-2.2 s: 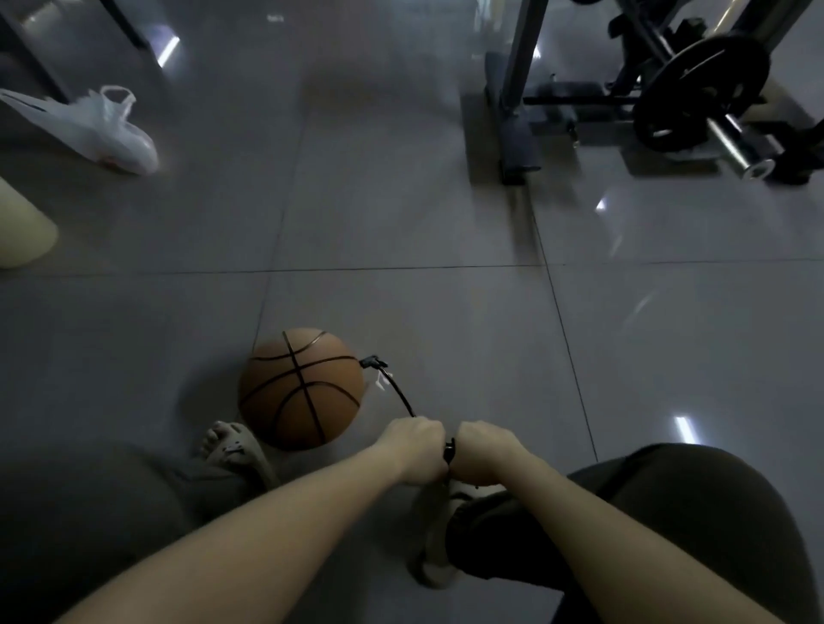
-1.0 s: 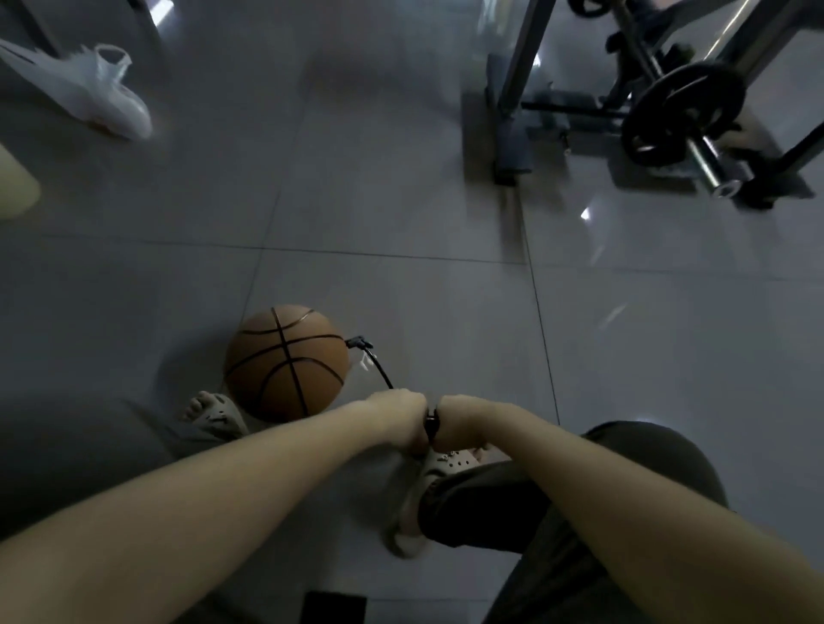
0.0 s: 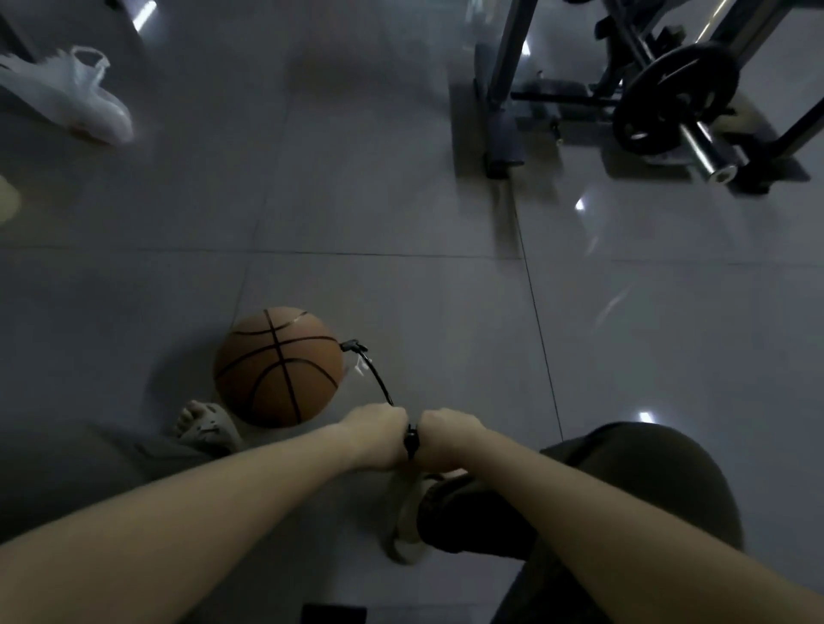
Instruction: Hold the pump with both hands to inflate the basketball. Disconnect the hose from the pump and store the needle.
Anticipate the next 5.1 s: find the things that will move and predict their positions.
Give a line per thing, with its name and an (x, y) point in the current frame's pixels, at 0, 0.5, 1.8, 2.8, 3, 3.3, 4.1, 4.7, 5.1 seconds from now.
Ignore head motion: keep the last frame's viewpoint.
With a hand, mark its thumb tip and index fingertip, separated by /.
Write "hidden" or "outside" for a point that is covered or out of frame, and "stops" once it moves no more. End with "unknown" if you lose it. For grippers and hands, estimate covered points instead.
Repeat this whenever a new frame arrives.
black hand pump with hose: (412, 444) (413, 407) (431, 411) (420, 436) stops
orange basketball: (278, 367) (278, 367) (278, 367) (272, 365) (273, 362) (261, 375) stops
metal inflation needle: hidden hidden hidden hidden hidden hidden hidden (321, 355) (337, 335)
left hand: (402, 449)/(394, 449) (400, 389)/(394, 388) (429, 376)/(423, 375) (316, 353)/(293, 308) (320, 370)/(299, 308) (308, 359)/(285, 316) (304, 361)/(283, 322) (297, 362)/(278, 324) (291, 362)/(273, 324)
right hand: (421, 453)/(432, 448) (419, 391)/(430, 387) (441, 390)/(456, 392) (377, 337)/(386, 342) (355, 325)/(351, 323) (329, 345)/(334, 356) (319, 347)/(326, 358) (321, 346)/(325, 359) (340, 335)/(337, 348)

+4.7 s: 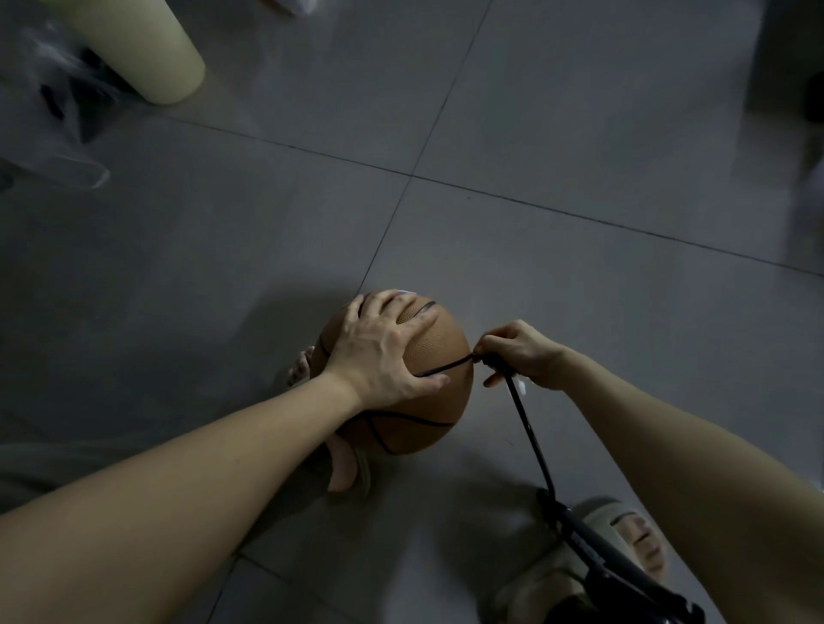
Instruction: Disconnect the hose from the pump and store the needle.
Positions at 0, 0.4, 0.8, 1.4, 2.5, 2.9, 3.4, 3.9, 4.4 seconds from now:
black hand pump with hose: (597, 556) (594, 555) (612, 574) outside outside outside outside outside outside
orange basketball: (393, 373) (389, 372) (391, 377) (385, 391) stops
metal inflation needle: (472, 358) (509, 346) (557, 331) hidden hidden hidden hidden hidden (584, 473)
left hand: (448, 375)/(433, 306) (439, 371)/(426, 303) (455, 364)/(436, 296) (618, 469)/(627, 419) (623, 486)/(617, 469) (625, 492)/(626, 480) (632, 502)/(629, 492) (574, 467)/(583, 479) (570, 468)/(564, 494)
right hand: (477, 346)/(476, 363) (508, 339)/(498, 356) (565, 357)/(567, 355) (611, 484)/(619, 466) (636, 469)/(607, 504) (624, 457)/(573, 475) (633, 470)/(605, 483) (627, 474)/(614, 471) (633, 495)/(619, 483)

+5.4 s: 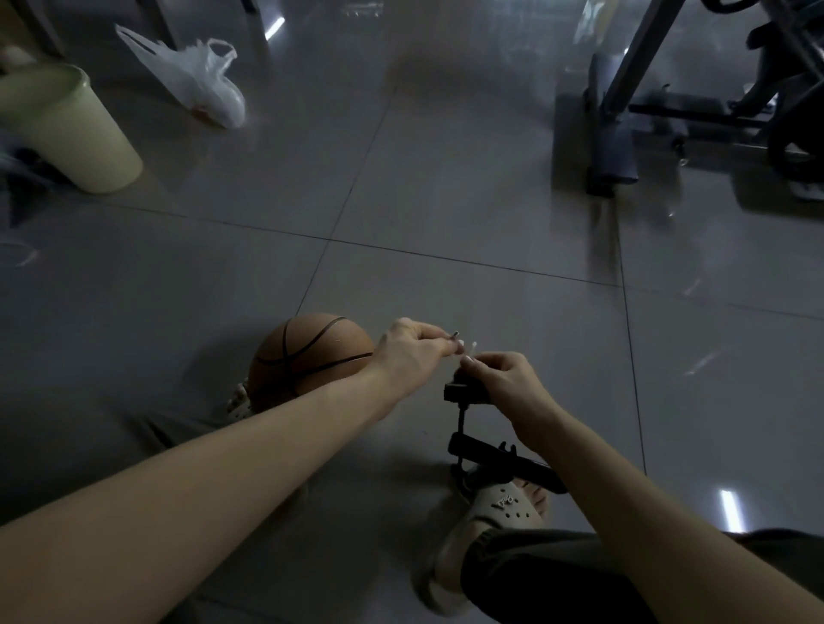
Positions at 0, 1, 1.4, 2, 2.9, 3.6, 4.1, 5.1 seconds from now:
metal inflation needle: (453, 337) (444, 339) (446, 348) (449, 361) (455, 356) (457, 360) hidden hidden
left hand: (455, 338)/(460, 344) (450, 341)/(443, 352) (442, 347)/(448, 344) (445, 354)/(449, 358) (446, 353)/(447, 348) (456, 364)/(451, 361) (466, 360)/(455, 355) (502, 469)/(499, 428)
right hand: (462, 358)/(453, 371) (450, 373)/(444, 387) (450, 372)/(444, 388) (449, 365)/(442, 379) (461, 361)/(449, 374) (459, 368)/(449, 378) (458, 375)/(446, 383) (527, 376)/(519, 397)

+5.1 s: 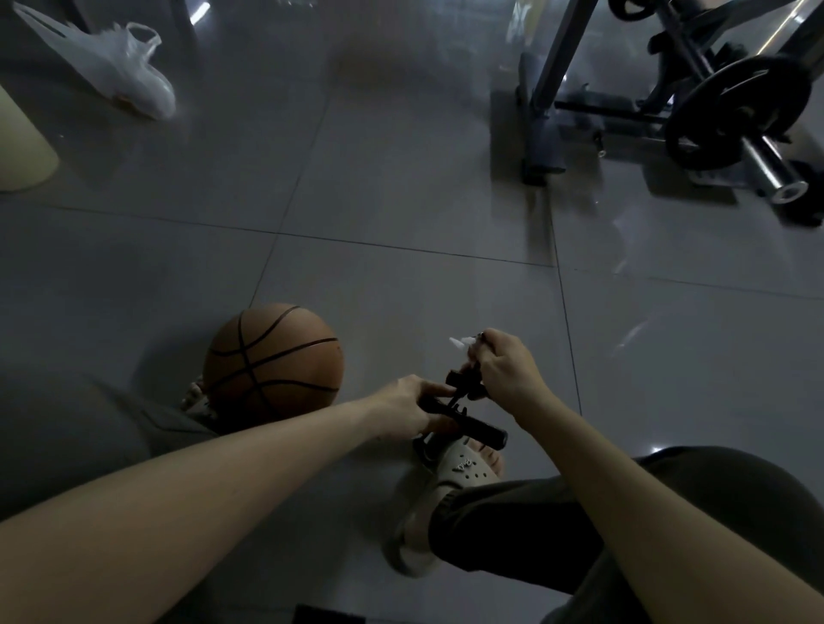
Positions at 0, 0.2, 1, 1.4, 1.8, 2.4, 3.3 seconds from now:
black hand pump with hose: (448, 427) (447, 426) (452, 422) (435, 396) (476, 327) (430, 372) (433, 405)
orange basketball: (273, 368) (273, 368) (273, 368) (273, 368) (273, 368) (277, 366) (360, 359)
left hand: (457, 426)/(453, 392) (457, 420)/(454, 395) (462, 409)/(452, 410) (442, 353)/(429, 360) (445, 240)/(451, 251) (304, 344)/(238, 305) (390, 372)/(364, 311)
right hand: (474, 341)/(469, 360) (472, 340)/(465, 362) (476, 346)/(468, 363) (488, 382)/(485, 357) (444, 342)/(449, 313) (415, 349)/(422, 355) (433, 401)/(440, 394)

